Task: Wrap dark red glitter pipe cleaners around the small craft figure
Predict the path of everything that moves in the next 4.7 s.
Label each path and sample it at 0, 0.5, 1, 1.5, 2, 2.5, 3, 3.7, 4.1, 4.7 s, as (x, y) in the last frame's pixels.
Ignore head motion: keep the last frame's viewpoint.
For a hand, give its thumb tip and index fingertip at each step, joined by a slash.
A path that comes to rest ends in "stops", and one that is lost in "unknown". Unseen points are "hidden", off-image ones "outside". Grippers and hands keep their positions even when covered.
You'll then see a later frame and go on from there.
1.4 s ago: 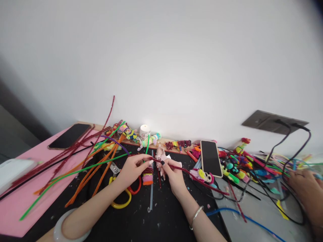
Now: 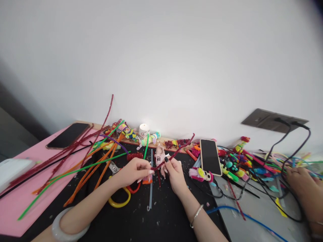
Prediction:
dark red glitter pipe cleaner: (176, 153) (171, 153) (165, 154) (162, 154) (162, 154) (179, 155) (181, 157) (183, 156) (184, 154) (184, 163)
left hand: (154, 172)/(148, 180) (154, 183)/(146, 188) (152, 189)/(147, 194) (149, 192)/(148, 196) (149, 192)/(147, 197) (154, 166)/(152, 170) (152, 161)/(153, 165) (151, 164)/(154, 170) (150, 165)/(155, 168) (153, 161)/(153, 162)
right hand: (165, 158)/(165, 169) (159, 163)/(159, 172) (153, 168)/(157, 180) (150, 172)/(155, 183) (150, 172)/(154, 185) (164, 157)/(163, 169) (163, 158)/(162, 170) (161, 159)/(162, 171) (161, 159)/(161, 170) (163, 158)/(161, 171)

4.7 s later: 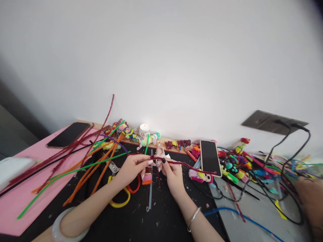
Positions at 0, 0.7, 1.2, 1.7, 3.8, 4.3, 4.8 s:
left hand: (153, 161)/(153, 162) (149, 161)/(152, 167) (152, 163)/(157, 160) (155, 161)/(152, 172) (155, 162)/(150, 172) (153, 162)/(154, 168) (151, 161)/(155, 155)

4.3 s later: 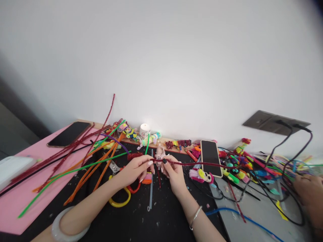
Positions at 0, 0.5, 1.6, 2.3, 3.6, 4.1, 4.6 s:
left hand: (154, 162)/(154, 168) (151, 161)/(155, 155) (152, 161)/(154, 157) (152, 161)/(152, 156) (151, 160)/(153, 156) (152, 163)/(153, 159) (152, 166)/(154, 160)

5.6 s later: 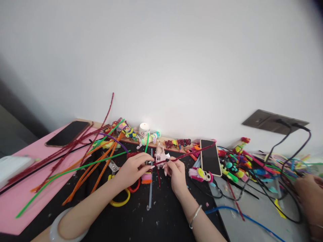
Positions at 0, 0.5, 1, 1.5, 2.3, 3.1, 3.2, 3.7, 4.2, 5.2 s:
dark red glitter pipe cleaner: (185, 155) (181, 156) (178, 157) (179, 156) (160, 140) (163, 147) stops
left hand: (150, 164)/(153, 164) (150, 163)/(152, 165) (150, 160)/(150, 161) (149, 155)/(147, 155) (138, 145)/(136, 146) (143, 150)/(142, 150) (143, 150)/(142, 150) (144, 152)/(143, 151) (145, 151)/(142, 150) (144, 151)/(142, 149)
right hand: (166, 160)/(165, 169) (165, 160)/(163, 169) (164, 161)/(162, 170) (165, 161)/(163, 163) (166, 164)/(163, 157) (163, 164)/(161, 160) (162, 164)/(159, 159) (162, 165)/(157, 157) stops

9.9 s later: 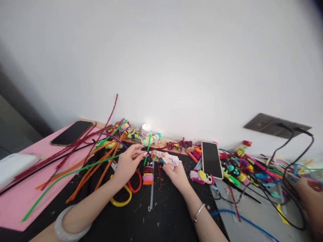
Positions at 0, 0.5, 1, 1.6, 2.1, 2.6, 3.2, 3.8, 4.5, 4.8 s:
dark red glitter pipe cleaner: (166, 149) (165, 147) (165, 147) (165, 146) (164, 145) (160, 137) (167, 141) (189, 163) stops
left hand: (147, 152)/(144, 149) (147, 151)/(143, 148) (146, 152)/(143, 148) (146, 152)/(143, 149) (145, 150)/(141, 147) (141, 145)/(136, 143) (146, 149)/(141, 147) (156, 166)/(154, 162) (154, 166)/(156, 162) (154, 164)/(154, 159)

